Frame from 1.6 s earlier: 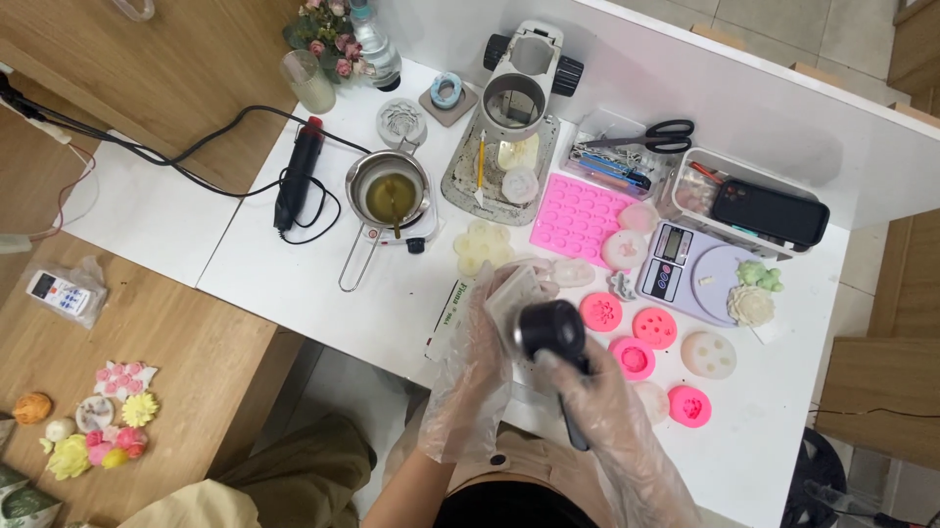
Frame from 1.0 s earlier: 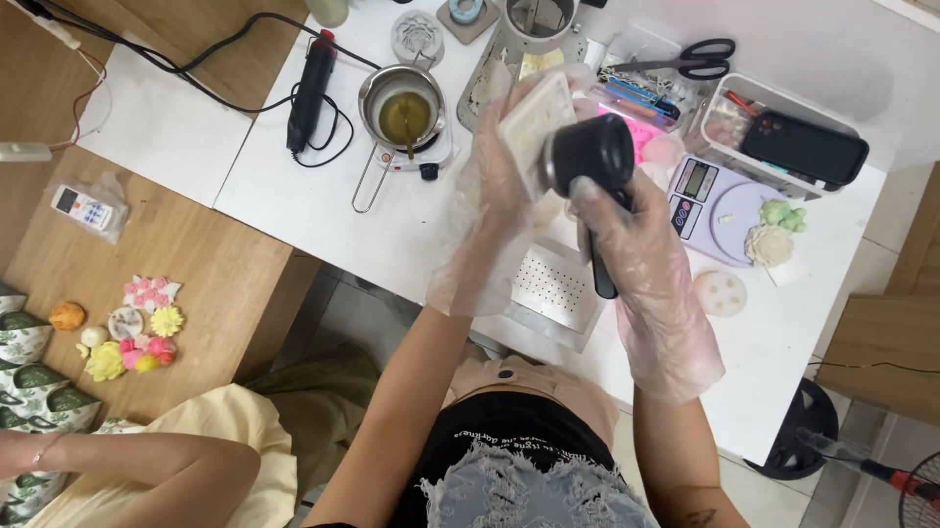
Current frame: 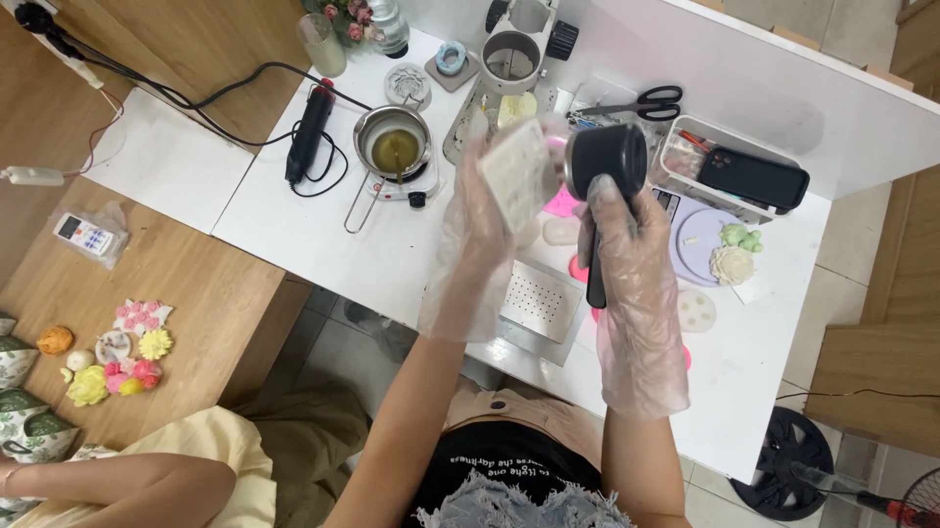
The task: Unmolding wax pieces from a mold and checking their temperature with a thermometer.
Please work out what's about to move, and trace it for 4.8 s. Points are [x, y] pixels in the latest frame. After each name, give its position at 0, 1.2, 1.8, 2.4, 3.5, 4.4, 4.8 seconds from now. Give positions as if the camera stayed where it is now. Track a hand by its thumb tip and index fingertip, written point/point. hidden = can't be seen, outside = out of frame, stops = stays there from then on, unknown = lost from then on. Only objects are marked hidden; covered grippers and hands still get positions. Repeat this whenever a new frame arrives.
white square silicone mold: [519, 173] [525, 268] [523, 274] [536, 261] [527, 267] stops
black infrared thermometer gun: [604, 183] [578, 295] [571, 301] [579, 300] [584, 303] [575, 304] [570, 304]
left hand: [458, 137]/[537, 121] [495, 236]/[543, 234] [497, 236]/[545, 238] [502, 222]/[550, 231] [493, 230]/[545, 237] stops
right hand: [600, 181]/[582, 190] [568, 291]/[564, 295] [566, 294]/[556, 297] [580, 292]/[565, 295] [579, 294]/[564, 299] [570, 298]/[559, 298] [564, 299]/[559, 296]

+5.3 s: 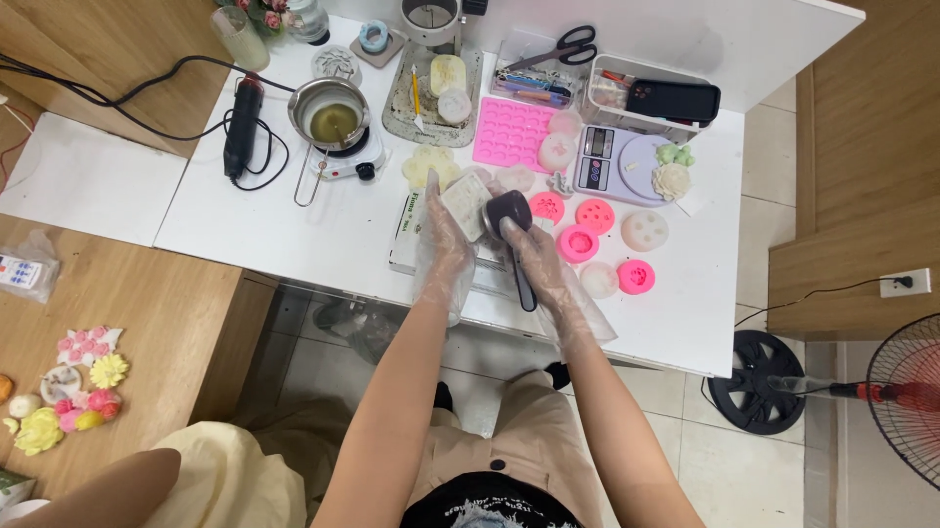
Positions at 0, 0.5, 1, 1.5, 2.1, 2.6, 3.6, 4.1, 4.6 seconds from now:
black infrared thermometer gun: [513, 232] [522, 227] [526, 222] [529, 220] [516, 225] [519, 223] [522, 219] [521, 232] [521, 228]
left hand: [427, 173]/[477, 172] [442, 170]/[481, 174] stops
right hand: [514, 220]/[507, 234] [530, 212]/[511, 242] [524, 210]/[512, 238] [530, 205]/[508, 217] [522, 210]/[508, 233] [525, 206]/[515, 222] [519, 206]/[519, 222] stops

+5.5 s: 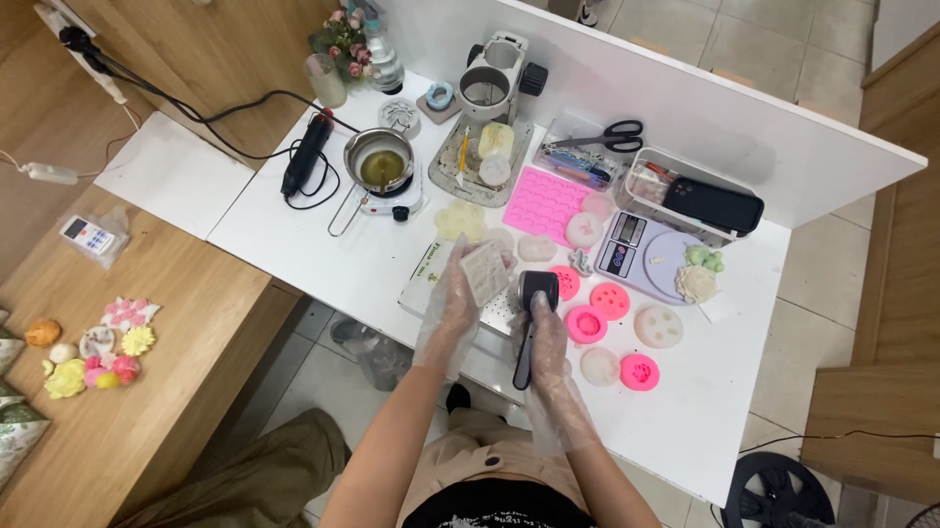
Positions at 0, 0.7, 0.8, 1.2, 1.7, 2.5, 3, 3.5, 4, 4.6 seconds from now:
black infrared thermometer gun: [535, 309] [534, 300] [530, 317] [515, 292] [527, 273] [488, 277] [499, 289] [503, 293] [500, 288] [499, 281]
left hand: [458, 239]/[494, 243] [446, 252]/[486, 250] [449, 248]/[489, 249] [449, 255]/[482, 250] [457, 244]/[489, 247] [453, 246]/[485, 241] [454, 251]/[482, 245] [452, 270]/[470, 243] [458, 249]/[488, 248] [453, 248]/[487, 244]
right hand: [548, 297]/[523, 325] [509, 317]/[522, 292] [509, 331]/[524, 306] [487, 303]/[496, 287] [505, 276]/[514, 271] [461, 297]/[479, 277] [473, 307]/[489, 283] [476, 305]/[490, 286] [477, 298]/[490, 287] [472, 291]/[492, 277]

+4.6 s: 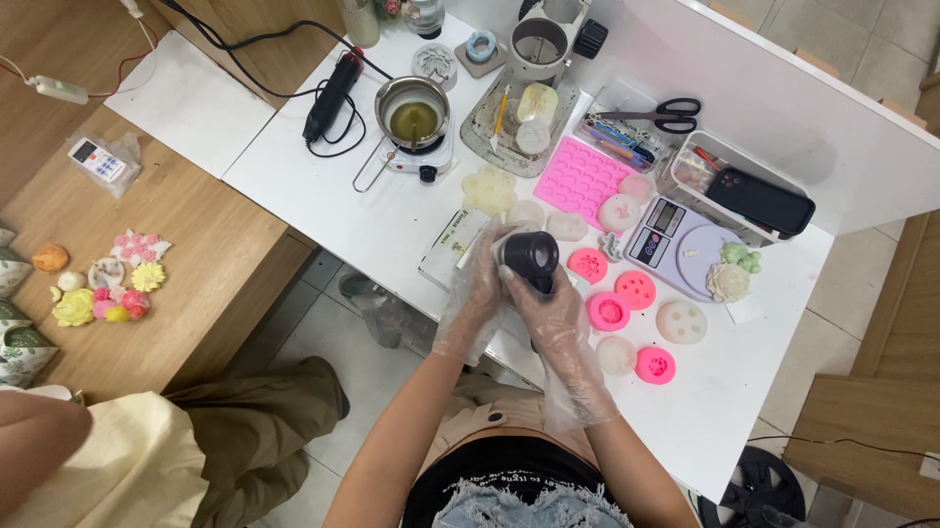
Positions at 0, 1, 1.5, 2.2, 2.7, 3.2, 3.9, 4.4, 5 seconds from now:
black infrared thermometer gun: [533, 265] [550, 265] [549, 274] [548, 275] [547, 279] [539, 281] [551, 278] [539, 283] [535, 308]
right hand: [504, 274]/[525, 259] [519, 272]/[537, 258] [522, 277]/[536, 274] [528, 277]/[532, 279] [526, 285]/[535, 281] [524, 282]/[532, 279] [523, 287]/[530, 276] [514, 288]/[527, 281] [511, 314]/[520, 300]

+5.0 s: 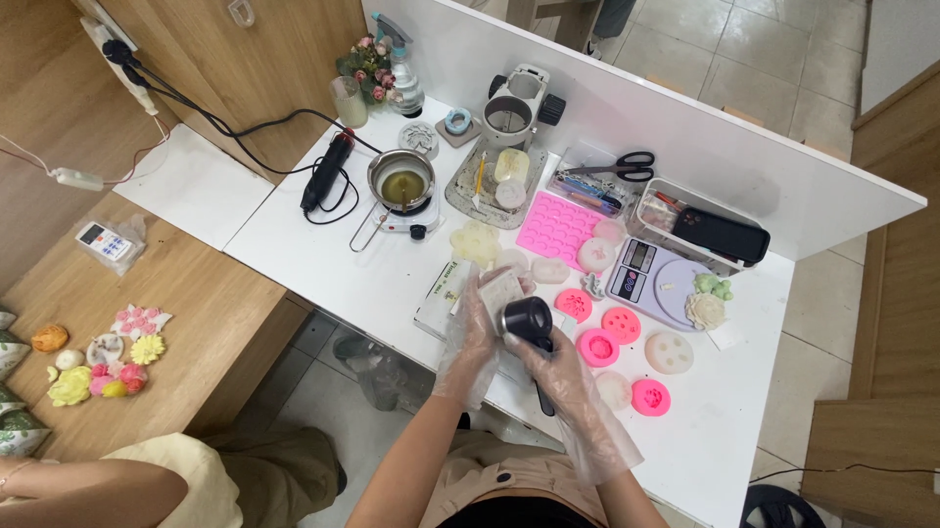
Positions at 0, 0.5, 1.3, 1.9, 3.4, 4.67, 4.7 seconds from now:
black infrared thermometer gun: [530, 334] [551, 325] [549, 340] [564, 335] [525, 301] [510, 311] [510, 303]
right hand: [508, 341]/[516, 329] [527, 329]/[535, 317] [529, 348]/[536, 337] [538, 336]/[551, 332] [500, 311]/[514, 295] [490, 322]/[507, 303] [488, 316]/[505, 296]

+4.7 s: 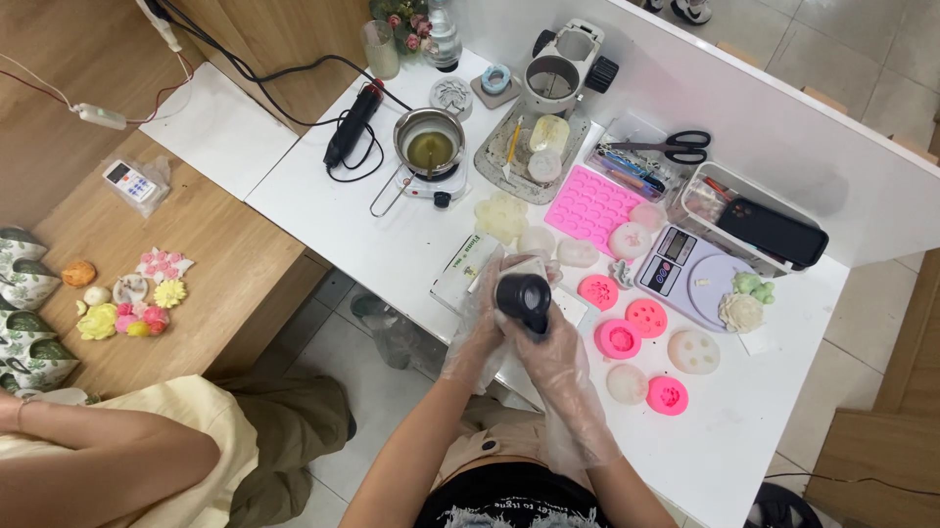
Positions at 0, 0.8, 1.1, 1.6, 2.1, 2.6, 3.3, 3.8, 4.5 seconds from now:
white square silicone mold: [521, 274] [517, 291] [517, 291] [514, 293] [524, 292] [517, 288] [522, 295] [520, 296] [522, 303]
black infrared thermometer gun: [526, 304] [558, 287] [554, 312] [546, 293] [592, 308] [539, 337] [564, 337] [578, 305] [589, 319]
right hand: [501, 316]/[521, 295] [527, 300]/[543, 282] [535, 311]/[548, 300] [527, 297]/[537, 289] [561, 314]/[577, 309] [516, 353]/[527, 332] [538, 350]/[550, 332] [554, 314]/[568, 297] [561, 327]/[577, 313]

